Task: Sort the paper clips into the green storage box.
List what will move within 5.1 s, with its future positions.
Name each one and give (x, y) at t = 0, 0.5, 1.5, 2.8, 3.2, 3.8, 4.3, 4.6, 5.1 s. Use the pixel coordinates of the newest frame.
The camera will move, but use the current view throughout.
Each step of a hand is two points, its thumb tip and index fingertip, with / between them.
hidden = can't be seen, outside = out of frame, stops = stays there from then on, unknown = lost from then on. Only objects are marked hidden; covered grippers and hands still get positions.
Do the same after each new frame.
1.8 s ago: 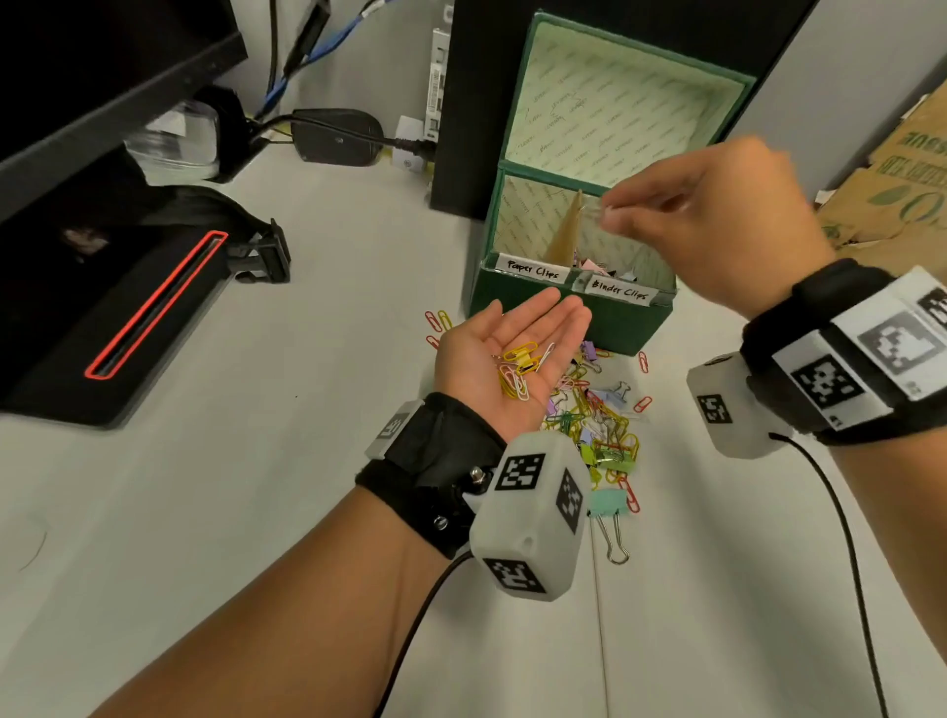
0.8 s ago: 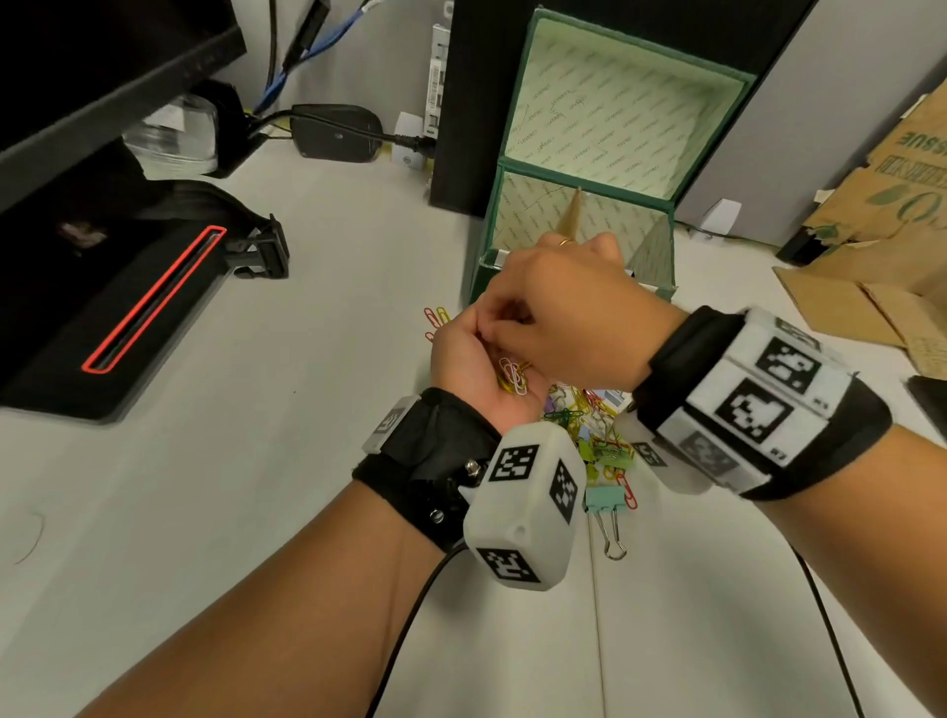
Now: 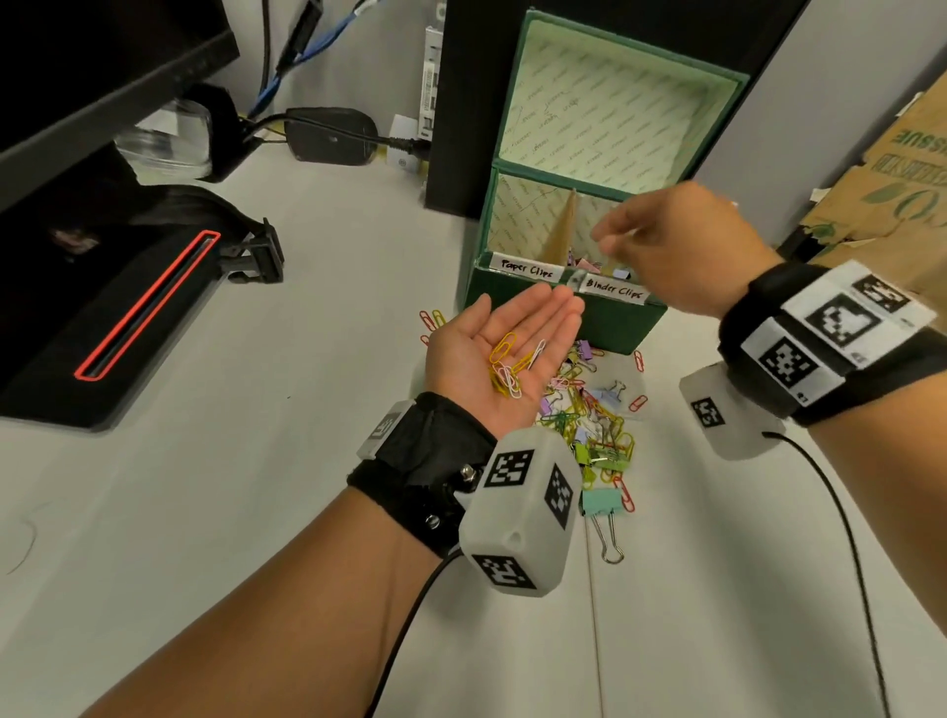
pile of mixed colored clips: (590, 422) (590, 422) (590, 422) (590, 422) (590, 422) (591, 442) (575, 434) (559, 416) (559, 399)
large teal binder clip: (601, 502) (601, 502) (601, 502) (601, 502) (601, 502) (591, 463) (584, 446) (570, 432) (568, 399)
left hand: (496, 301)/(561, 301) (482, 301)/(543, 293) (484, 303)/(540, 295) (486, 278)/(509, 283) (464, 325)/(460, 305) (504, 491)/(491, 407) (515, 463)/(491, 403) (465, 447)/(476, 327) (534, 414)/(542, 366)
right hand: (606, 229)/(592, 230) (519, 357)/(493, 348) (514, 352)/(484, 366) (617, 290)/(600, 297) (596, 578)/(648, 597) (617, 505)/(636, 495) (609, 502)/(612, 438) (597, 512)/(629, 350) (534, 454)/(548, 365)

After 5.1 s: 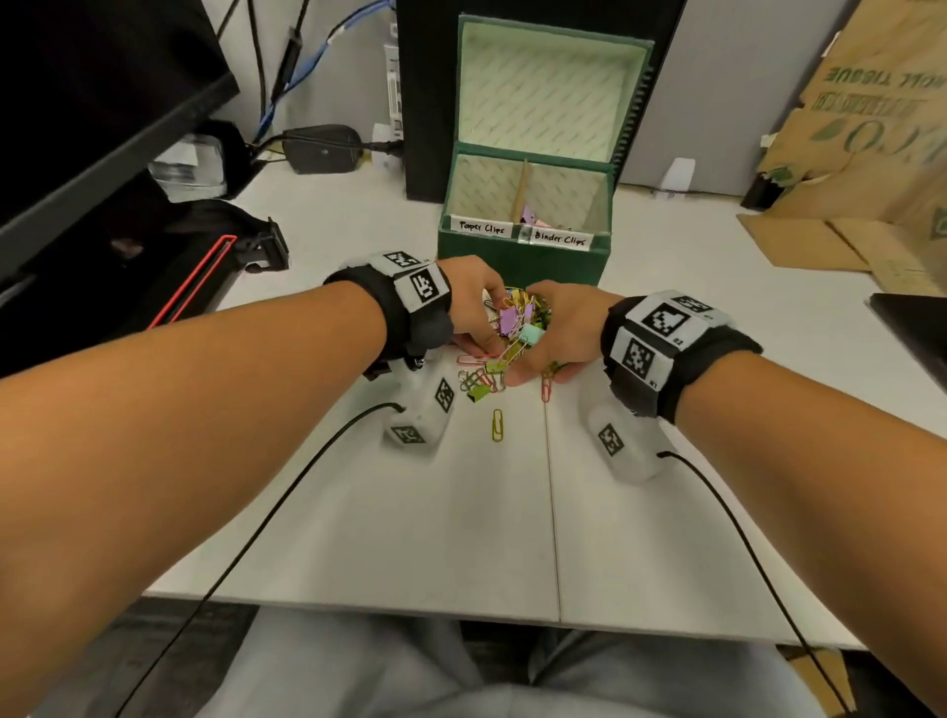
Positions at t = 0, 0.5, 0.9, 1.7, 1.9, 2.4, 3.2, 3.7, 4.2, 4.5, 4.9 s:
pile of mixed colored clips: (515, 329) (509, 317) (506, 317) (509, 309) (507, 307) (488, 299) (481, 298) stops
large teal binder clip: (530, 335) hidden hidden hidden hidden (500, 281) (466, 276) (473, 276) (547, 183) (572, 221) (572, 221)
left hand: (503, 351)/(508, 311) (499, 286)/(518, 287) (466, 275)/(490, 267) unknown
right hand: (502, 379)/(516, 312) (499, 345)/(499, 321) (515, 340)/(521, 317) (496, 334)/(499, 323) (486, 335)/(489, 300) (477, 319)/(466, 267) (470, 270)/(479, 264) (495, 259)/(484, 256) (561, 150)/(563, 146) (547, 193)/(559, 181) (479, 264)/(490, 246)

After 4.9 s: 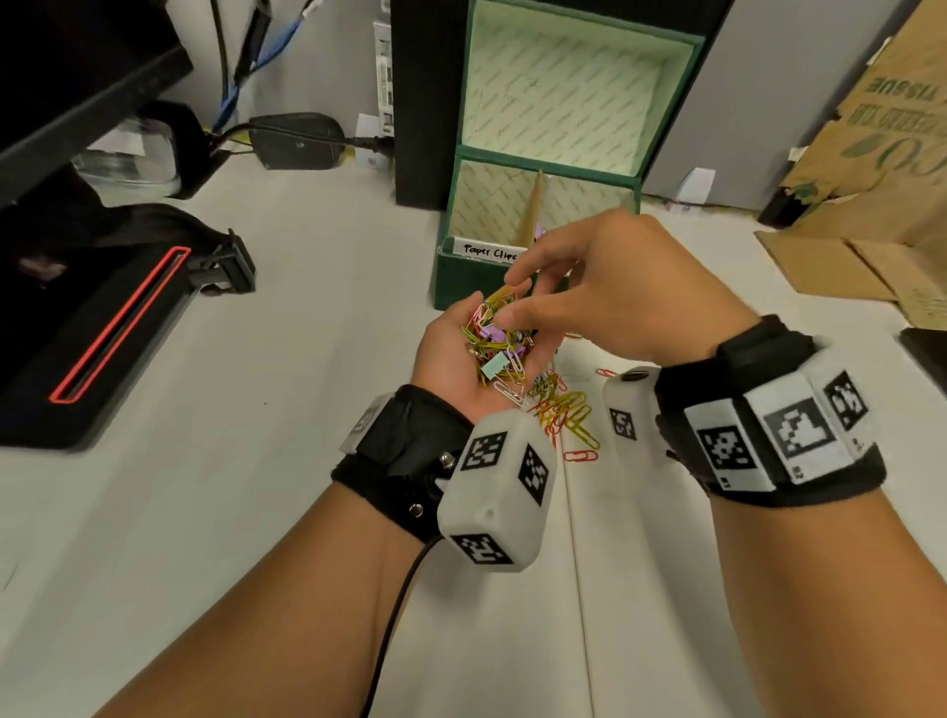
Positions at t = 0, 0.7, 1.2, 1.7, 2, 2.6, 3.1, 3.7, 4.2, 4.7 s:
pile of mixed colored clips: (499, 343) (500, 336) (499, 340) (496, 339) (498, 337) (494, 339) (515, 352) (506, 344) (493, 348) (469, 342)
pale green binder clip: hidden (514, 283) (587, 188) hidden hidden hidden hidden hidden hidden hidden
lime green binder clip: hidden (520, 313) (528, 321) (524, 319) (529, 315) (551, 280) (567, 289) (594, 215) hidden hidden
lime green binder clip: hidden hidden (514, 308) (509, 309) (508, 310) (512, 309) (533, 319) (517, 307) (503, 305) hidden
small teal binder clip: (494, 364) (493, 365) (493, 367) (490, 366) (492, 367) (492, 364) (511, 379) (553, 461) stops
purple binder clip: (493, 333) (491, 332) (492, 336) (489, 335) (490, 334) (491, 334) (512, 341) (502, 338) (488, 341) (487, 324)
left hand: (488, 295)/(544, 285) (491, 293)/(545, 299) (489, 296)/(544, 291) (482, 296)/(531, 288) (483, 296)/(531, 288) (485, 292)/(539, 293) (535, 291)/(552, 302) (523, 288)/(551, 289) (478, 293)/(545, 282) (467, 310)/(501, 308)
right hand: (494, 310)/(505, 284) (514, 276)/(518, 276) (593, 189)/(594, 188) (526, 307)/(536, 303) (539, 297)/(542, 306) (559, 271)/(558, 272) (559, 251)/(550, 260) (622, 178)/(611, 181) (515, 304)/(513, 291) (462, 365)/(445, 349)

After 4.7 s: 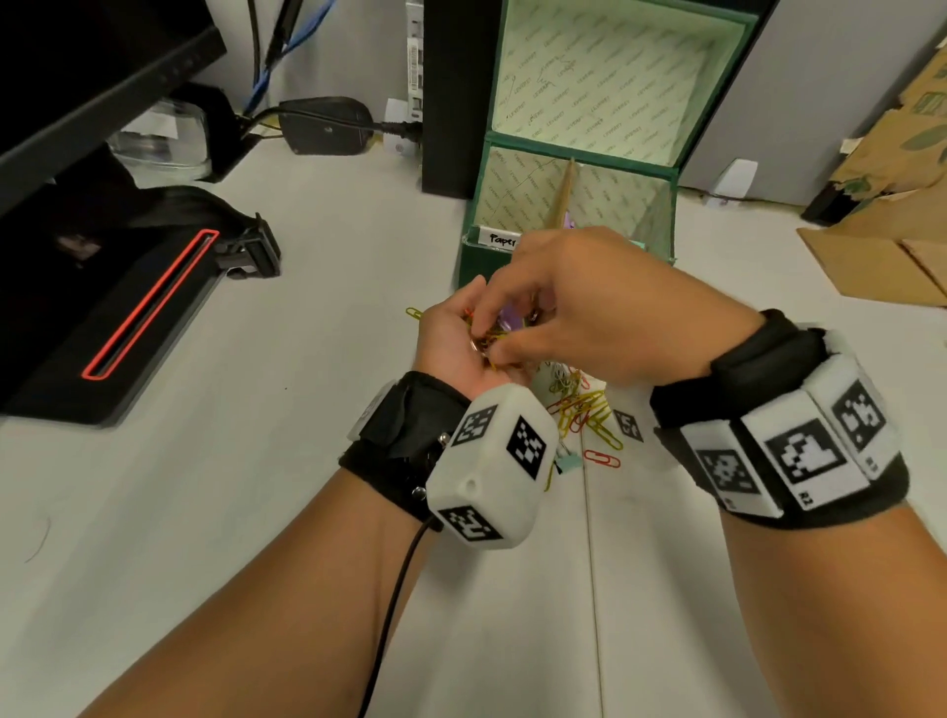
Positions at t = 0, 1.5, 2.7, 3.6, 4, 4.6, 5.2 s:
pile of mixed colored clips: (491, 335) (507, 325) (503, 325) (473, 318) (488, 320) (497, 325) (480, 321)
lime green binder clip: hidden (518, 284) (501, 296) (492, 292) (488, 290) (496, 297) hidden
purple binder clip: (511, 317) (567, 329) stops
green and yellow paper clip bunch: hidden hidden hidden (484, 323) (499, 300) (549, 146) hidden
left hand: (490, 302)/(526, 301) (486, 282)/(542, 266) (481, 276)/(535, 264) (463, 274)/(508, 257) (456, 275)/(509, 252) (470, 280)/(524, 261) (469, 278)/(512, 253)
right hand: (484, 358)/(466, 341) (524, 277)/(531, 280) (531, 148)/(545, 159) (480, 324)/(491, 322) (494, 310)/(495, 306) (547, 148)/(560, 152) (483, 345)/(479, 336)

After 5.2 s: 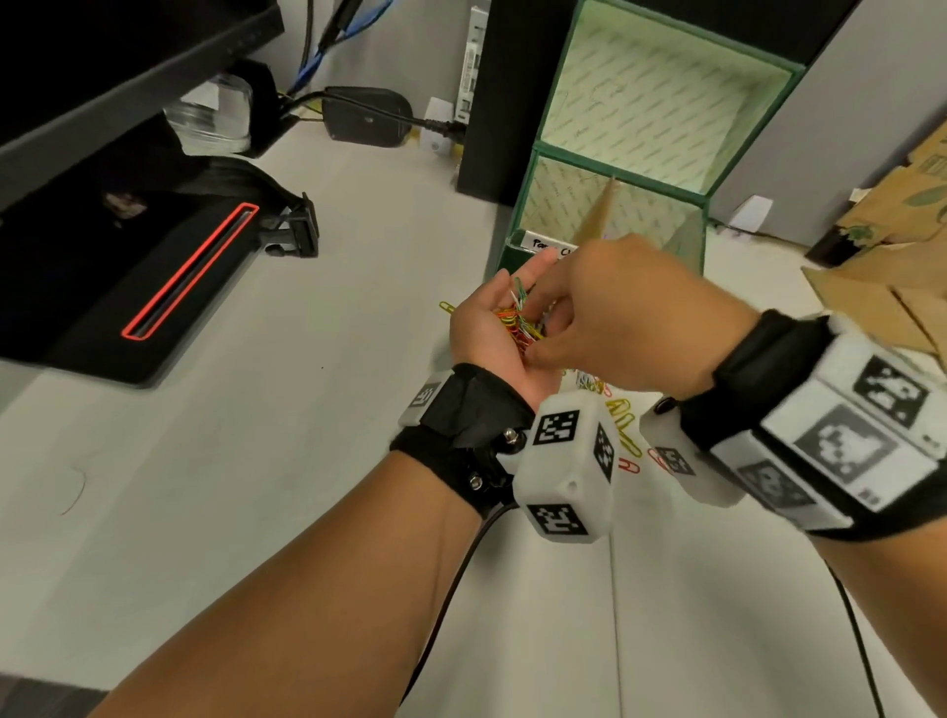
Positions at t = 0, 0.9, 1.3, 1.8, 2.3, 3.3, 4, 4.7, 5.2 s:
pile of mixed colored clips: (518, 321) (529, 331) (531, 324) (529, 333) (518, 329) (518, 332) (534, 326) stops
lime green binder clip: hidden hidden (537, 288) hidden hidden hidden (533, 299) (531, 298) (585, 227)
light blue binder clip: (550, 322) (547, 325) (545, 325) (546, 322) hidden hidden (529, 326) stops
red and yellow paper clip bunch: (521, 332) (545, 275) (577, 171) hidden hidden hidden hidden hidden hidden
yellow paper clip bunch: hidden hidden hidden hidden hidden (520, 330) (593, 199) hidden hidden
left hand: (511, 279)/(558, 259) (505, 277)/(555, 256) (508, 278)/(563, 265) (505, 279)/(560, 261) (514, 275)/(565, 261) (516, 274)/(560, 275) (491, 266)/(560, 263) (493, 271)/(563, 261) (498, 273)/(568, 266)
right hand: (529, 343)/(522, 334) (548, 304)/(545, 281) (574, 196)/(583, 184) (524, 288)/(527, 283) (530, 326)/(504, 329) (532, 319)/(503, 322) (589, 216)/(585, 197) (538, 310)/(510, 287) (593, 220)/(584, 208)

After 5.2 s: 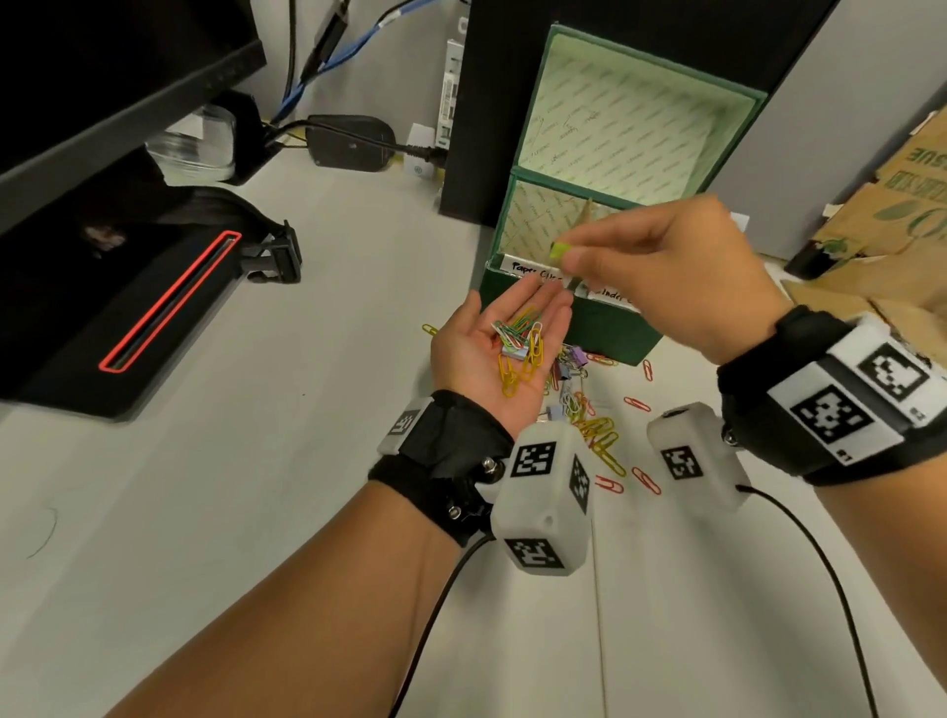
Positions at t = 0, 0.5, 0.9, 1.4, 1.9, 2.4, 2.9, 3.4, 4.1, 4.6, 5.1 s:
pile of mixed colored clips: (518, 351) (519, 350) (525, 359) (520, 358) (519, 356) (519, 365) (519, 353) (522, 356) (519, 363) (508, 362) (508, 375)
light blue binder clip: (513, 351) (514, 351) (523, 347) (517, 345) (515, 346) (523, 344) (613, 194) hidden hidden hidden hidden
green and yellow paper clip bunch: (516, 330) (524, 332) (544, 342) (530, 308) (530, 233) hidden hidden hidden hidden hidden hidden
left hand: (478, 296)/(546, 289) (477, 297)/(543, 289) (475, 289)/(551, 291) (480, 286)/(554, 289) (478, 289)/(554, 293) (484, 287)/(554, 289) (478, 285)/(552, 289) (479, 284)/(556, 283) (482, 277)/(551, 274) (464, 284)/(541, 279) (456, 292)/(532, 280)
right hand: (566, 246)/(558, 234) (544, 321)/(524, 291) (540, 355)/(487, 331) (538, 310)/(522, 289) (528, 235)/(522, 198) (527, 334)/(514, 327) (635, 190)/(625, 184) (552, 327)/(509, 307) (546, 323)/(529, 324) (503, 381)/(468, 351) (508, 387)/(481, 372)

